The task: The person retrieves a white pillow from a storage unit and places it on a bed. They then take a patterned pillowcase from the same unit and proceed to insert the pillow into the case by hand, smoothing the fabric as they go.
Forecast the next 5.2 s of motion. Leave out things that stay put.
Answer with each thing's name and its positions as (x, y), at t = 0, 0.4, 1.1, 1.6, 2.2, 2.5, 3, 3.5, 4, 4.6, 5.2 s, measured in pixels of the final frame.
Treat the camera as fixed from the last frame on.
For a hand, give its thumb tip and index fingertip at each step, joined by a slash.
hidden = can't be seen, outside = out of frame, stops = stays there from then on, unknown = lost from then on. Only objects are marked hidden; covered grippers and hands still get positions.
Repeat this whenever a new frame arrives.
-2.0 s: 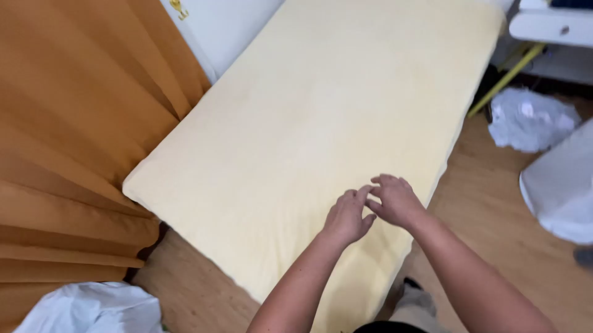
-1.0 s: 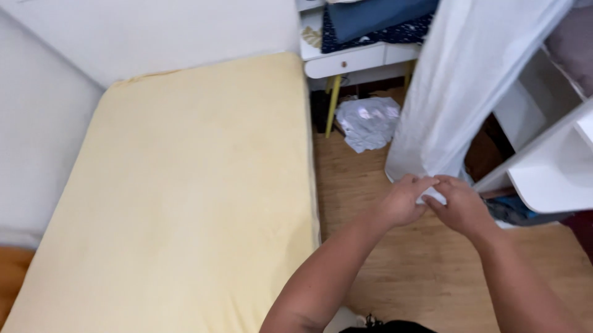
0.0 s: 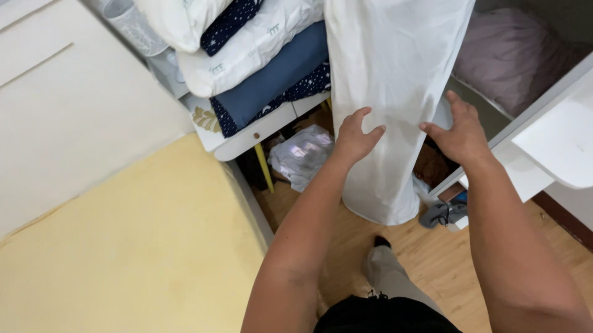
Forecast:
long white bolster pillow: (391, 83) (413, 47) (424, 50) (377, 73) (177, 178) (76, 248) outside (26, 309) (87, 292) (122, 278) (168, 265)
left hand: (383, 129)/(370, 108) (361, 82)/(338, 83) (344, 100)/(349, 108) (314, 135)/(328, 142) (71, 242)/(107, 225) outside outside outside outside (123, 296)/(99, 332) (198, 278)/(177, 317)
right hand: (423, 125)/(451, 91) (420, 108)/(463, 84) (422, 123)/(469, 109) (417, 131)/(451, 108) (192, 130)/(198, 116) (46, 174)/(44, 135) outside outside (194, 300)/(166, 270) (185, 300)/(171, 272) (239, 254)/(227, 239)

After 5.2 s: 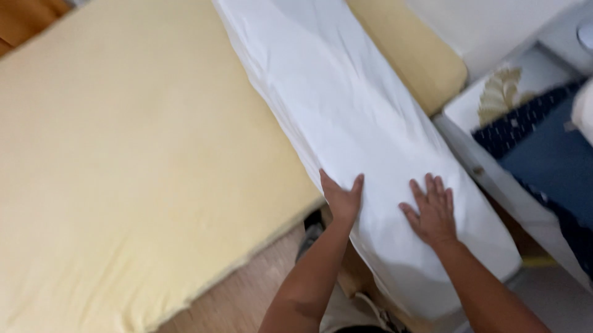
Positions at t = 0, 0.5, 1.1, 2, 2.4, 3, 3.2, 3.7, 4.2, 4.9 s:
long white bolster pillow: (361, 134) (343, 125) (376, 126) (356, 35) (328, 13) outside outside (326, 13) (291, 15) (287, 1)
left hand: (363, 180)/(320, 172) (339, 214)/(350, 208) (357, 219)/(384, 223) (313, 127)/(337, 137) (295, 101)/(321, 113) (282, 83)/(311, 85) (281, 83)/(310, 90) (260, 90)/(292, 89) (285, 99)/(293, 110) (303, 47)/(269, 59)
right hand: (401, 208)/(412, 183) (471, 228)/(476, 226) (461, 199)/(439, 191) (415, 153)/(397, 136) (386, 111)/(368, 97) (388, 84)/(373, 84) (391, 73)/(376, 76) (397, 78)/(381, 84) (403, 94)/(393, 104) (358, 8)/(376, 16)

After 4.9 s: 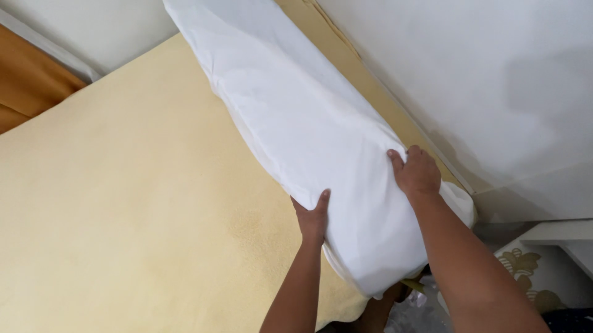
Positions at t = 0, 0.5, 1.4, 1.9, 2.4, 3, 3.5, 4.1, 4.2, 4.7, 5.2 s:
long white bolster pillow: (315, 139) (328, 129) (340, 100) (345, 106) (351, 109) (369, 122) (348, 111) (341, 107) (339, 113) (286, 99) (286, 99)
left hand: (329, 191)/(293, 189) (337, 179)/(303, 179) (346, 147)/(314, 151) (343, 195)/(367, 200) (332, 199)/(342, 211) (324, 176)/(351, 184) (328, 184)/(332, 188) (383, 189)/(370, 164) (382, 193)/(370, 168) (566, 314)/outside unknown
right hand: (390, 152)/(409, 154) (416, 136)/(423, 150) (423, 147)/(448, 140) (395, 200)/(426, 210) (415, 210)/(435, 213) (411, 231)/(401, 231) (429, 239)/(431, 241) (429, 220)/(452, 232) (428, 222)/(450, 236) outside unknown

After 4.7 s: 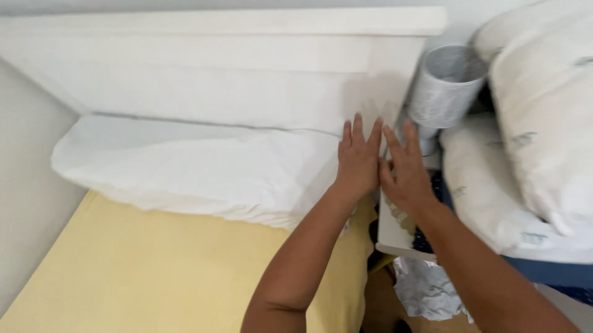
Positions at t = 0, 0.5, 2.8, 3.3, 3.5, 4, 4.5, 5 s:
white pillow with green logos: (549, 116) (549, 116) (195, 213) (219, 266) (200, 284) (163, 300) (183, 297) (208, 294)
left hand: (384, 159)/(378, 119) outside outside (63, 322)/(63, 328) (51, 302)/(53, 303) (139, 317)/(116, 318) outside outside
right hand: (384, 161)/(387, 127) outside unknown

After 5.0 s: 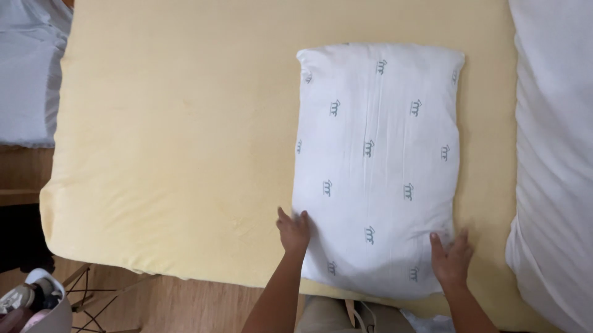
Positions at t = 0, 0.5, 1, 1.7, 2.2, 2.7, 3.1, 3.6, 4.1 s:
white pillow with green logos: (375, 168) (370, 150) stops
left hand: (305, 211)/(282, 206) (351, 132)/(344, 111) (363, 122)/(351, 102) (362, 98)/(358, 79) (355, 93)/(326, 74) (359, 180)/(348, 160) (360, 184)/(351, 162) (352, 219)/(344, 196) (369, 244)/(350, 205)
right hand: (434, 232)/(461, 226) (359, 135)/(376, 111) (365, 126)/(378, 104) (367, 95)/(372, 77) (393, 109)/(402, 87) (361, 191)/(368, 171) (367, 193)/(370, 174) (392, 224)/(405, 205) (433, 261)/(460, 251)

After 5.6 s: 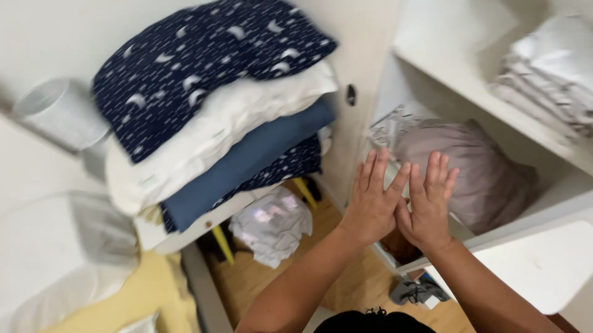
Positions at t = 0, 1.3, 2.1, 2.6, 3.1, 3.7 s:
folded white cloth: (558, 51) (558, 51) outside outside stops
bundled mauve sheet: (473, 171) (473, 171) (473, 171) (473, 171) (549, 197) (557, 185)
left hand: (401, 198)/(408, 164) (573, 129)/outside outside (548, 206)/(577, 200) (529, 201)/(512, 171) (565, 197)/(550, 188)
right hand: (399, 195)/(415, 163) outside outside (576, 210)/(573, 196) (545, 232)/(585, 224) (581, 230)/(590, 228)

